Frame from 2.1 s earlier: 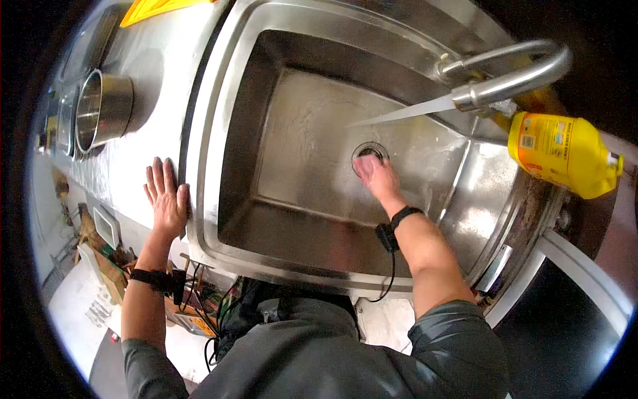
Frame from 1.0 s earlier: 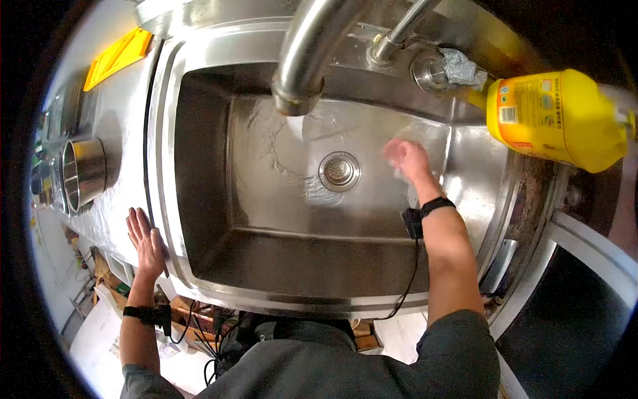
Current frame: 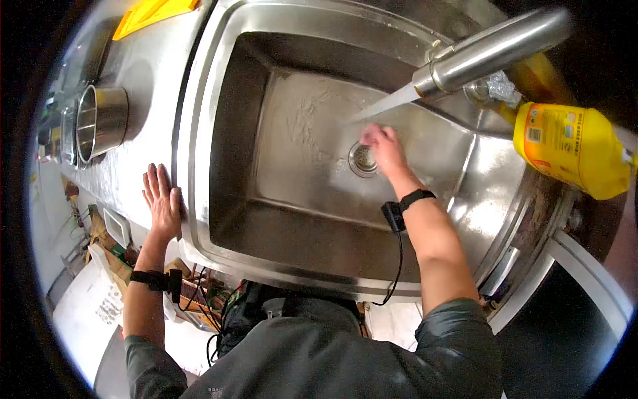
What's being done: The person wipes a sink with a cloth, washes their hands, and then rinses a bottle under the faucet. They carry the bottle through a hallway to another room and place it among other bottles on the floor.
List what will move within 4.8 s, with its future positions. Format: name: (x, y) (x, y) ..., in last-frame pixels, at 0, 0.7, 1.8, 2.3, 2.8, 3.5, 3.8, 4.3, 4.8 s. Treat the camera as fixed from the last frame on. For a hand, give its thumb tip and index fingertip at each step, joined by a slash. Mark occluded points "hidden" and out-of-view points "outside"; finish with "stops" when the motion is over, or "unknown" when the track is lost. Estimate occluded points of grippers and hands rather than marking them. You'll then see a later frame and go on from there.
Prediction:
pink cloth: (371, 135) (466, 133) (333, 122) (476, 136) (396, 187) (440, 121) (416, 190) (440, 193) (423, 227)
right hand: (373, 131)/(368, 131) (459, 135)/(459, 131) (338, 116)/(334, 119) (476, 138)/(478, 134) (395, 181)/(397, 179) (439, 118)/(436, 115) (412, 185)/(413, 183) (431, 189)/(437, 190) (419, 219)/(417, 217)

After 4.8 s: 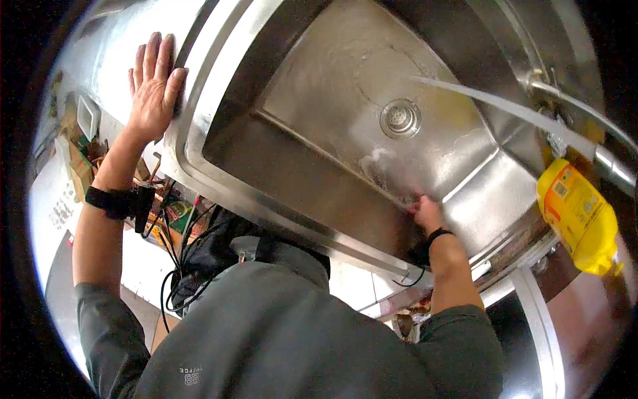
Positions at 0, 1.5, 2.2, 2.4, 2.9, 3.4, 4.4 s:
pink cloth: (417, 206) (390, 112) (547, 108) (546, 111) (496, 79) stops
steel gooseneck faucet: (603, 145) (603, 145) (616, 152) (614, 153) (621, 158) stops
right hand: (416, 198)/(414, 195) (394, 106)/(391, 104) (581, 109)/(578, 94) (572, 112)/(570, 100) (518, 76)/(551, 74) (516, 59)/(532, 67) (513, 64)/(521, 63)

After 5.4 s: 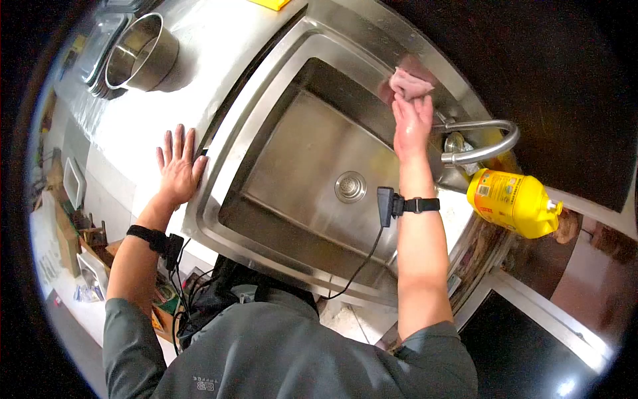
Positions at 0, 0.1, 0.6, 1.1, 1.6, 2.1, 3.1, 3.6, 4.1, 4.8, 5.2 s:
pink cloth: (410, 84) (397, 83) (388, 76) stops
steel gooseneck faucet: (495, 137) (495, 137) (495, 137) (495, 137) (495, 137) (495, 137) (495, 137) (495, 137) (449, 103) (467, 113) (467, 113)
right hand: (404, 97)/(415, 85) (394, 97)/(411, 81) (408, 111)/(421, 106) (410, 122)/(413, 116) (414, 174)/(416, 172) (379, 345)/(382, 344) (335, 354)/(333, 353) (442, 241)/(442, 235) (460, 105)/(459, 101) (411, 122)/(404, 124) (412, 120)/(408, 118)

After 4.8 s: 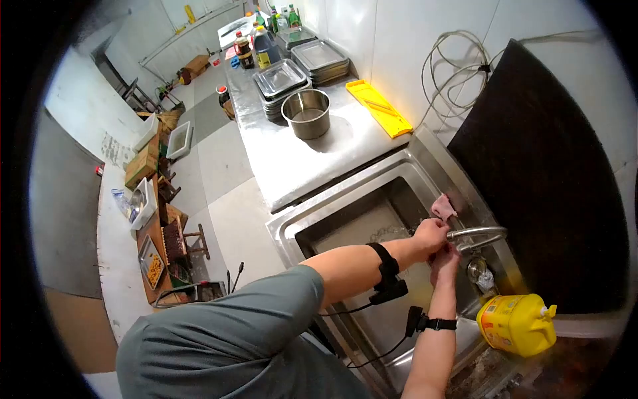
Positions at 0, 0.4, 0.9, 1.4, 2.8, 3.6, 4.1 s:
left hand: (448, 224)/(449, 229) (436, 234)/(437, 236) (396, 236)/(390, 244) (410, 251)/(406, 250) (222, 185)/(232, 180) (135, 147)/(135, 152) (130, 128)/(131, 131)
right hand: (443, 240)/(438, 239) (443, 237)/(440, 235) (482, 259)/(485, 256) (459, 254)/(456, 254) (317, 254)/(337, 251) (199, 112)/(203, 105) (211, 101)/(219, 98)

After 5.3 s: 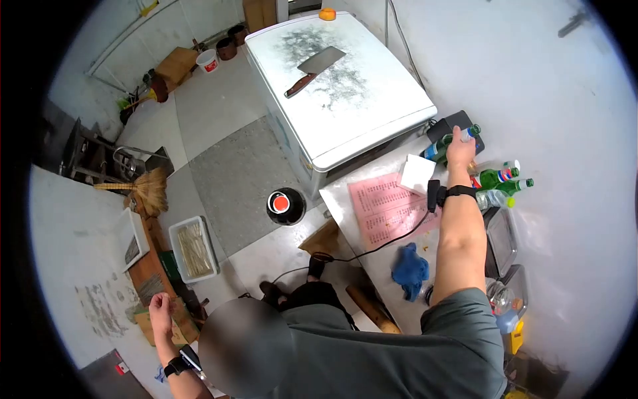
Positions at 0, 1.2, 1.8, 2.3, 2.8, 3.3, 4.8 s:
green beer bottle with blue label: (449, 144) outside outside outside outside outside outside
left hand: (165, 291)/(167, 295) outside outside outside outside outside outside
right hand: (457, 123)/(468, 134) outside outside outside outside outside outside

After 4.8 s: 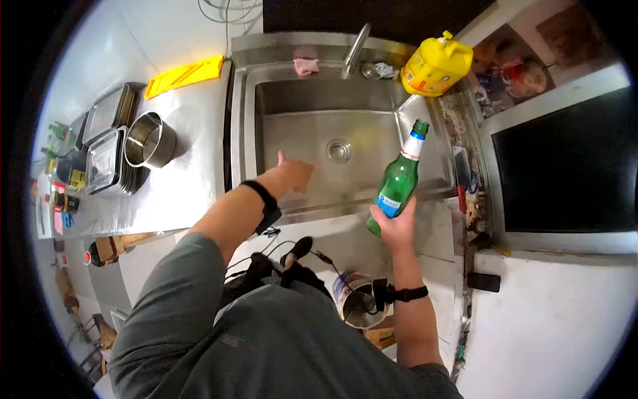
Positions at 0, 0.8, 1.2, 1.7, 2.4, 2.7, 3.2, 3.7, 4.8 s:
green beer bottle with blue label: (398, 182) (413, 181) (410, 160) (378, 232) hidden hidden hidden hidden hidden
left hand: (305, 186)/(309, 169) (245, 209)/(242, 192) (140, 236)/(140, 232) (134, 292)/(136, 292) (138, 283)/(141, 283) (139, 270)/(142, 270) (143, 252)/(145, 253) (142, 255)/(145, 255) (144, 261)/(147, 262)
right hand: (374, 206)/(397, 185) (376, 207)/(411, 185) (371, 179)/(399, 150) (320, 160)/(391, 67) unknown

